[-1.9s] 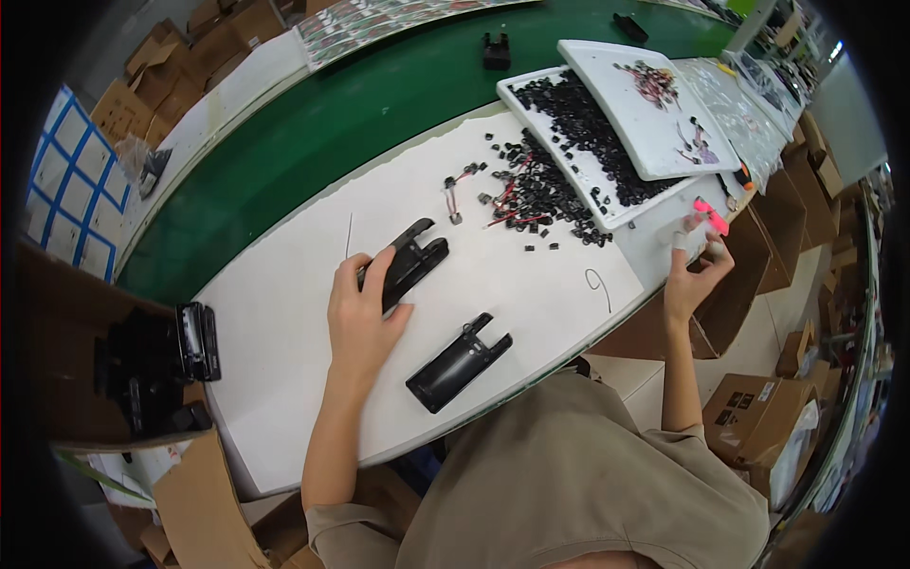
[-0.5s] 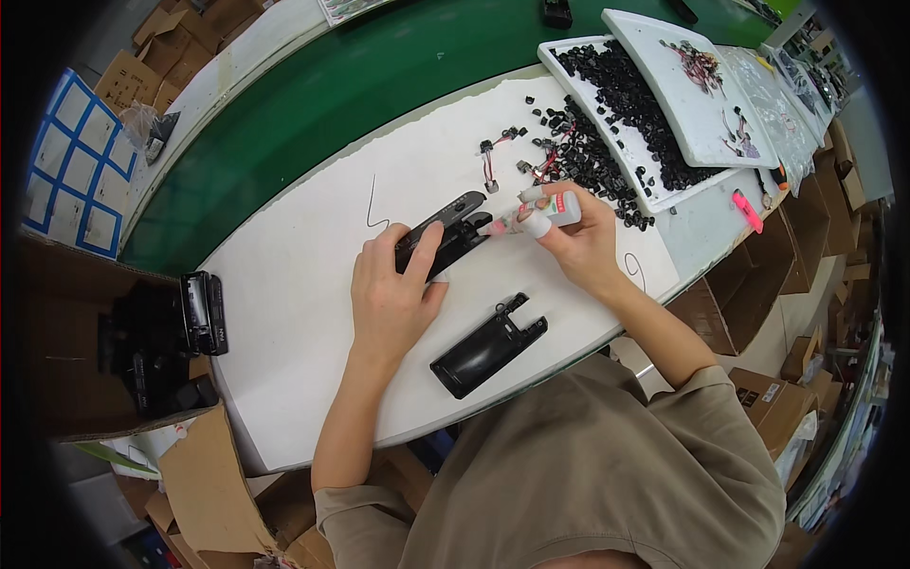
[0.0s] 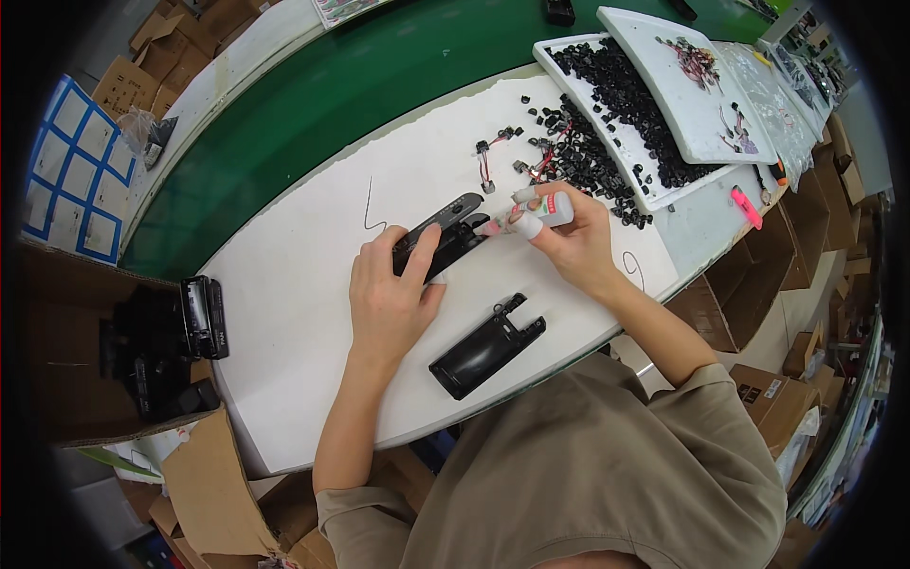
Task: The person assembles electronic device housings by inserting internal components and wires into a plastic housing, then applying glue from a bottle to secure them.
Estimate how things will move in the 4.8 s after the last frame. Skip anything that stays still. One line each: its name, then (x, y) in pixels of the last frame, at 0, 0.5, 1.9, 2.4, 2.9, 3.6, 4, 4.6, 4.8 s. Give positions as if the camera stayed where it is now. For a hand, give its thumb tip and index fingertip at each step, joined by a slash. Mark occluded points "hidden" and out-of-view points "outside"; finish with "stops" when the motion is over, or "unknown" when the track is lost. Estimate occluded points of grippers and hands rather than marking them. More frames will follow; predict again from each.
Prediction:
small white glue bottle: (537, 213) (699, 200) (719, 209) stops
left hand: (424, 281)/(430, 228) (432, 270)/(408, 218) (432, 277)/(416, 230) (432, 275)/(414, 233) (431, 277)/(415, 230) (431, 280)/(430, 220) (440, 280)/(429, 221) stops
right hand: (516, 220)/(520, 200) (711, 218)/(694, 185) (579, 226)/(577, 213) (567, 231)/(560, 218) (573, 234)/(560, 230) (500, 227)/(489, 214) (531, 218)/(531, 205) (508, 181)/(493, 160) (491, 180)/(487, 158)

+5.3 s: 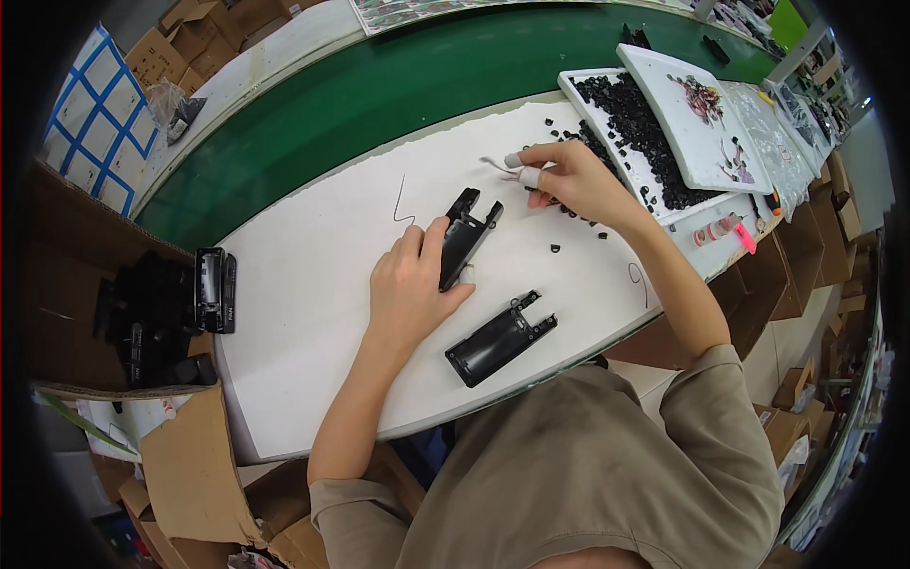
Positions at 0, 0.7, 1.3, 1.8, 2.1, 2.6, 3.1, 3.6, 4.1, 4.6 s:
black plastic housing: (464, 238) (457, 253) (456, 267) (460, 244) (456, 245) (459, 253) (479, 236) (502, 65) (556, 42) (556, 42)
small component with red wires: (509, 174) (446, 214) (449, 234) (496, 203) (489, 211) (489, 217) hidden hidden hidden hidden
small component with red wires: (489, 161) (454, 183) stops
left hand: (455, 281)/(442, 221) (464, 261)/(454, 228) (438, 255)/(442, 233) (464, 280)/(442, 219) (465, 282)/(443, 222) (468, 280)/(447, 221) (458, 279)/(441, 222) (498, 86)/(461, 83) (437, 184)/(433, 145) (494, 370)/(485, 297)
right hand: (530, 175)/(516, 165) (461, 220)/(443, 168) (459, 245)/(443, 225) (507, 205)/(511, 192) (496, 214)/(497, 195) (492, 221)/(484, 201) (485, 224)/(477, 193) (629, 246)/(633, 221) (591, 259)/(586, 234) (495, 194)/(472, 177)

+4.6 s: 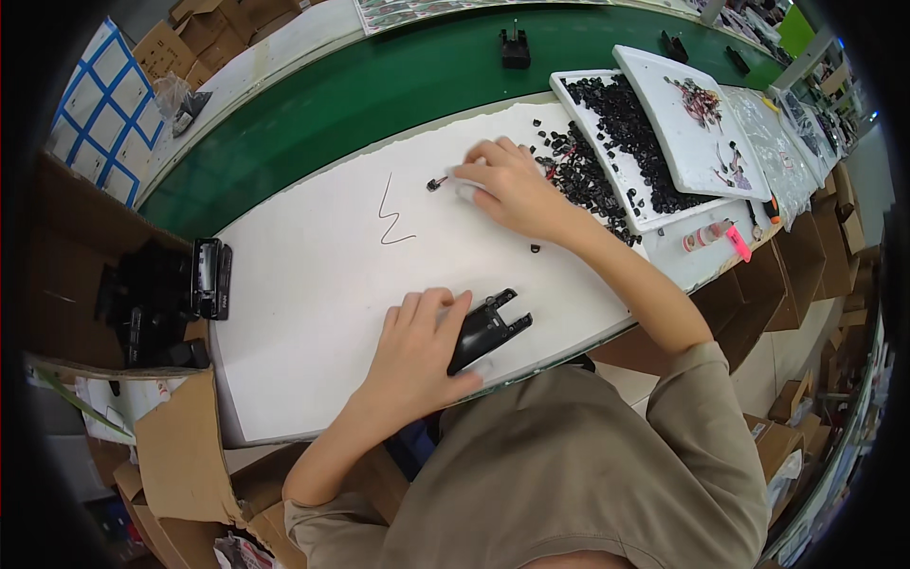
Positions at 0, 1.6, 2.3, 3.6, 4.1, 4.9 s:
black plastic housing: (483, 330) (466, 251) (461, 254) (468, 253) (467, 254) (451, 241)
small white glue bottle: (707, 235) (700, 243) (675, 229) (552, 253) (573, 244) (688, 241)
left hand: (471, 367)/(463, 295) (456, 290)/(456, 228) (456, 284)/(448, 230) (458, 289)/(464, 234) (455, 286)/(456, 232) (448, 278)/(431, 216)
right hand: (480, 194)/(457, 177) (670, 242)/(706, 233) (664, 234)/(679, 226) (524, 253)/(544, 243) (565, 239)/(570, 230) (668, 254)/(699, 240)

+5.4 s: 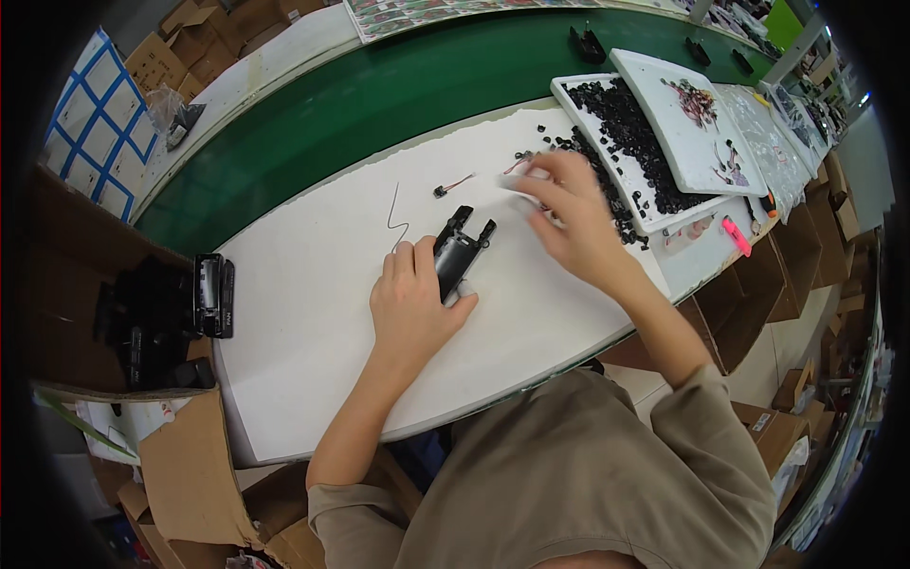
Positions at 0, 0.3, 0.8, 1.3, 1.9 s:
small component with red wires: (445, 189) (448, 192) (483, 206) (482, 217) (479, 215)
left hand: (456, 293)/(432, 242) (445, 285)/(412, 243) (456, 281)/(434, 224) (457, 290)/(439, 230) (461, 283)/(437, 233)
right hand: (534, 211)/(515, 183) (465, 193)/(459, 180) (481, 219)/(484, 210) (476, 231)/(482, 220) (478, 228)/(484, 214)

